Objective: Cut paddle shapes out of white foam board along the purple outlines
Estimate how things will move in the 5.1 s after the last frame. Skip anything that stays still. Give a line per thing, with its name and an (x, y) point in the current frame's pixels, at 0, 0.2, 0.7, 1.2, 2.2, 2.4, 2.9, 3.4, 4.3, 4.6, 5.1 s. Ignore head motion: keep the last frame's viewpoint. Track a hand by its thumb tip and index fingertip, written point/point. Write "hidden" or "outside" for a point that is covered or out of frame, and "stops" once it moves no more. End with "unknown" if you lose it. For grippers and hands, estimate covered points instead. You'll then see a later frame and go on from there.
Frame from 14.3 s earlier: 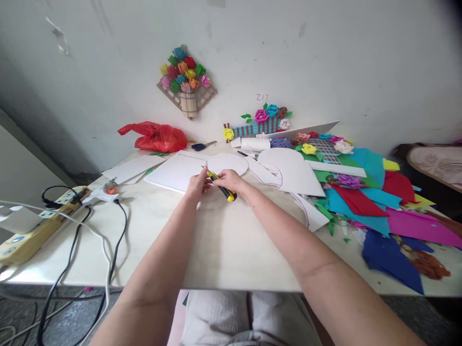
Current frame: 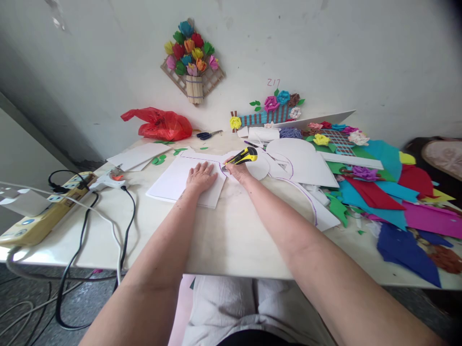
yellow and black utility knife: (241, 158) (243, 157) (243, 157) (244, 157) (246, 156) (247, 155) (250, 155) (253, 157) (249, 159) (248, 159) (254, 155)
right hand: (226, 165)/(225, 163) (226, 164)/(226, 163) (228, 166)/(226, 164) (228, 167)/(226, 164) (232, 170)/(229, 166) (232, 170)/(229, 167) (236, 171)/(232, 169) (236, 169)/(232, 167) (234, 171)/(229, 169) (233, 171)/(229, 169) (237, 168)/(234, 167)

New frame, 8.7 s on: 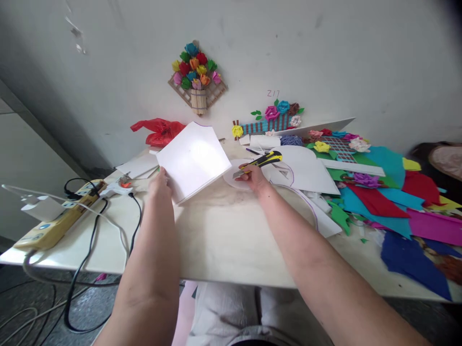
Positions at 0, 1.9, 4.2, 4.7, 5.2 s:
yellow and black utility knife: (260, 162) (219, 170) hidden (218, 173) (216, 175)
large angular white foam board piece: (193, 161) (320, 125) hidden (327, 131) (327, 131)
left hand: (163, 168)/(165, 170) (224, 156)/(224, 158) unknown
right hand: (243, 169)/(242, 167) (314, 137)/(312, 136) unknown

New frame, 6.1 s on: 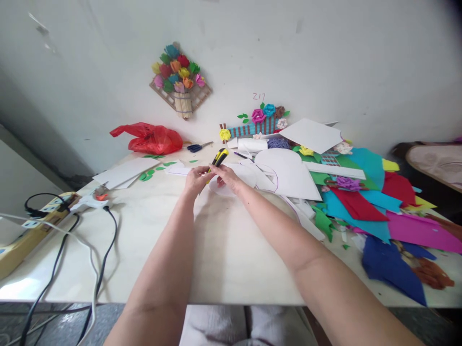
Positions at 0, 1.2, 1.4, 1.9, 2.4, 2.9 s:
yellow and black utility knife: (216, 163) (235, 168) (236, 169) (237, 170) stops
right hand: (209, 164)/(210, 173) (217, 170)/(220, 168) (219, 170)/(221, 168) (218, 169)/(220, 168) (219, 167)/(220, 168) (224, 164)/(224, 165)

